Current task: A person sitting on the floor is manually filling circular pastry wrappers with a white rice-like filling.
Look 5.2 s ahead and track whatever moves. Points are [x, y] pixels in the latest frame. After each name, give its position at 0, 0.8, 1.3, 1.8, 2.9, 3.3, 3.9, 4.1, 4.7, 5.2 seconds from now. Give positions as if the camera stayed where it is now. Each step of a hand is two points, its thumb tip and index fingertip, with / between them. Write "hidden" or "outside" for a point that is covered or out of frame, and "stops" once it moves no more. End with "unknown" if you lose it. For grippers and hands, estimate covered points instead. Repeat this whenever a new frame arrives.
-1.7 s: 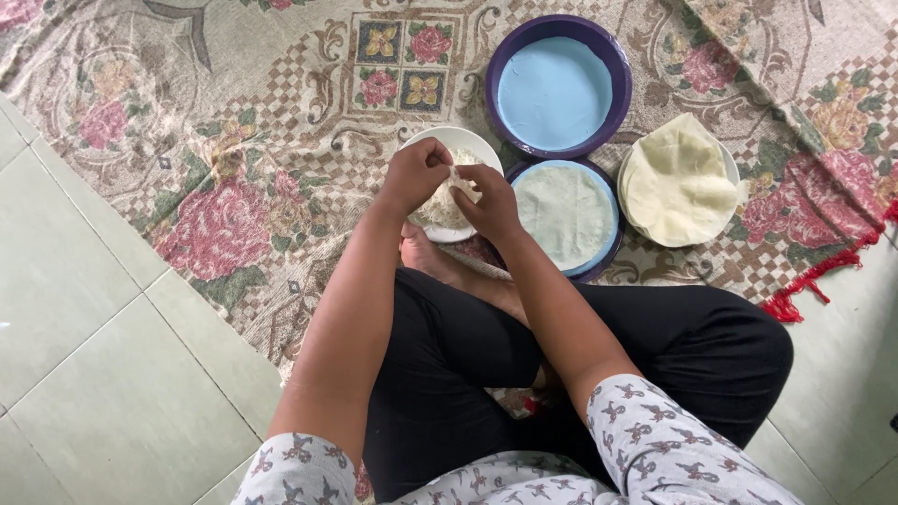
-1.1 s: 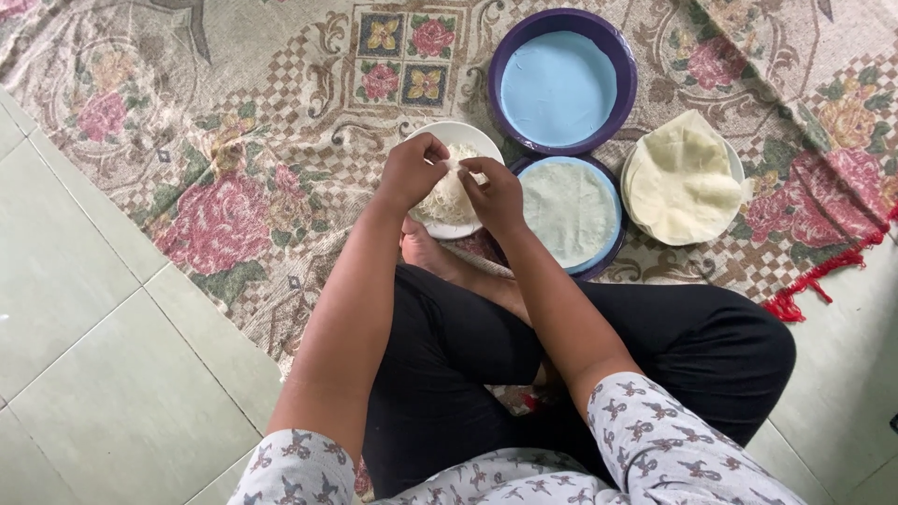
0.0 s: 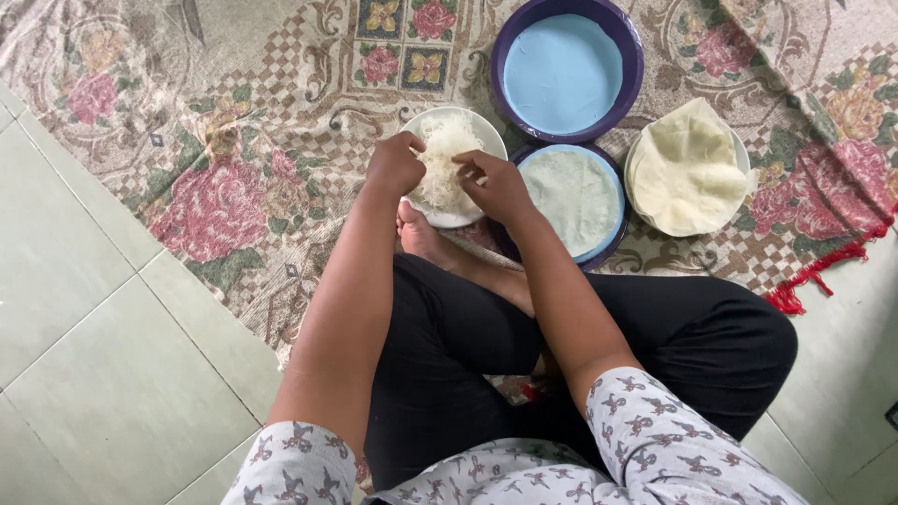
clump of white shredded filling: [443, 168] [452, 168] [450, 165] [443, 160] [447, 153] stops
left hand: [413, 169]/[422, 153] [446, 204]/[442, 207] [437, 186]/[436, 186] [429, 166]/[431, 170] [438, 171]/[437, 158] [443, 174]/[442, 161] [434, 174]/[436, 166] [439, 169]/[438, 161] [440, 179]/[438, 155] [447, 169]/[441, 140]
right hand: [465, 181]/[453, 159] [468, 172]/[460, 140] [462, 168]/[449, 159] [441, 153]/[456, 114] [455, 164]/[451, 138] [461, 159]/[453, 139] [460, 155]/[459, 135] [463, 162]/[458, 133] [458, 177]/[453, 130] [452, 159]/[453, 134]

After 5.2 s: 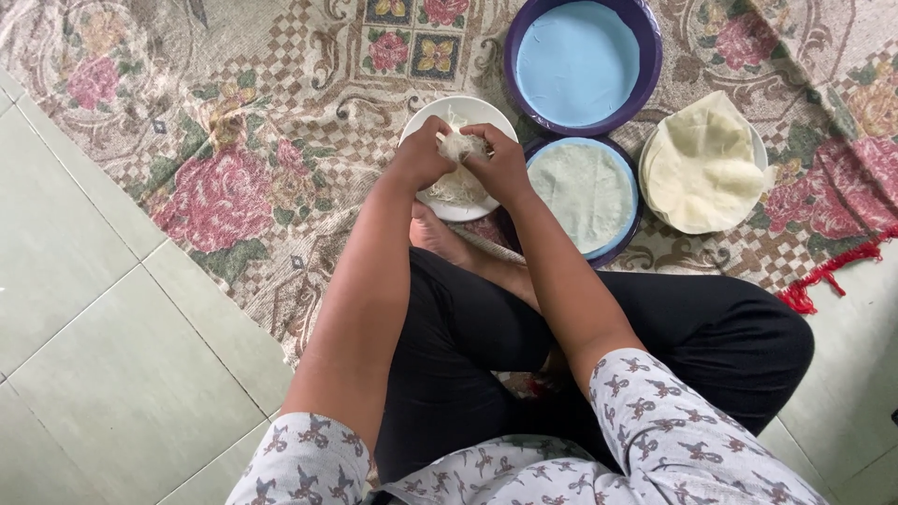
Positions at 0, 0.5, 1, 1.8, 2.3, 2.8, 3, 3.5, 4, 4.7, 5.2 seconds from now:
clump of white shredded filling: [459, 144] [461, 140] [456, 138] [465, 140] [472, 136] [474, 135] [480, 140] [473, 136] [475, 135] [484, 143] [489, 148]
left hand: [454, 165]/[447, 136] [442, 153]/[440, 139] [437, 147]/[443, 124] [459, 161]/[462, 136] [466, 149]/[462, 142] [461, 141]/[463, 136] [468, 143]/[466, 135] [457, 141]/[460, 135] [460, 147]/[460, 141] [489, 166]/[482, 135] [491, 166]/[482, 152]
right hand: [460, 156]/[461, 131] [467, 156]/[464, 127] [473, 149]/[467, 131] [471, 140]/[473, 132] [477, 138]/[481, 121] [482, 146]/[482, 126] [474, 146]/[476, 121] [482, 135]/[487, 133] [486, 127]/[489, 126] [491, 141]/[492, 136] [491, 140]/[494, 139]

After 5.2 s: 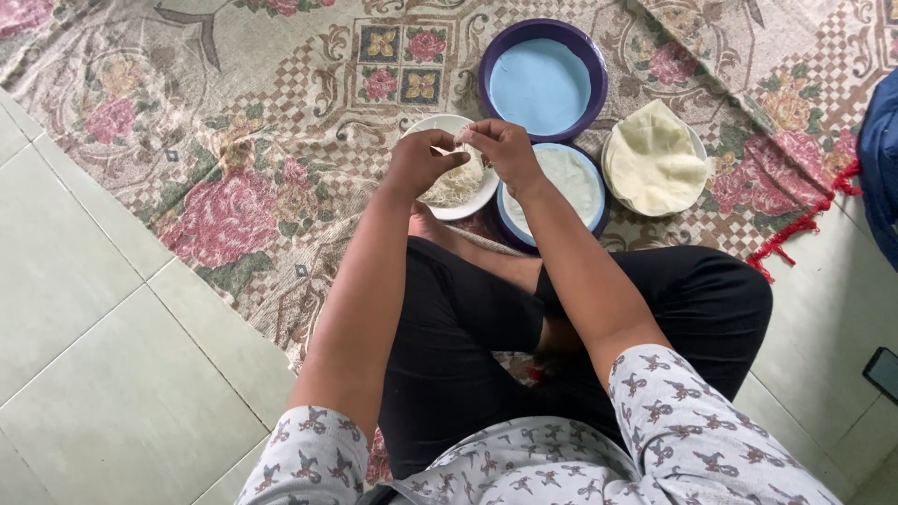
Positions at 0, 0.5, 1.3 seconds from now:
clump of white shredded filling: [462, 143] [467, 143] [487, 115]
left hand: [464, 160]/[455, 150] [453, 161]/[450, 160] [421, 181]/[413, 176]
right hand: [463, 133]/[465, 133] [470, 129]/[472, 129] [494, 111]/[491, 111]

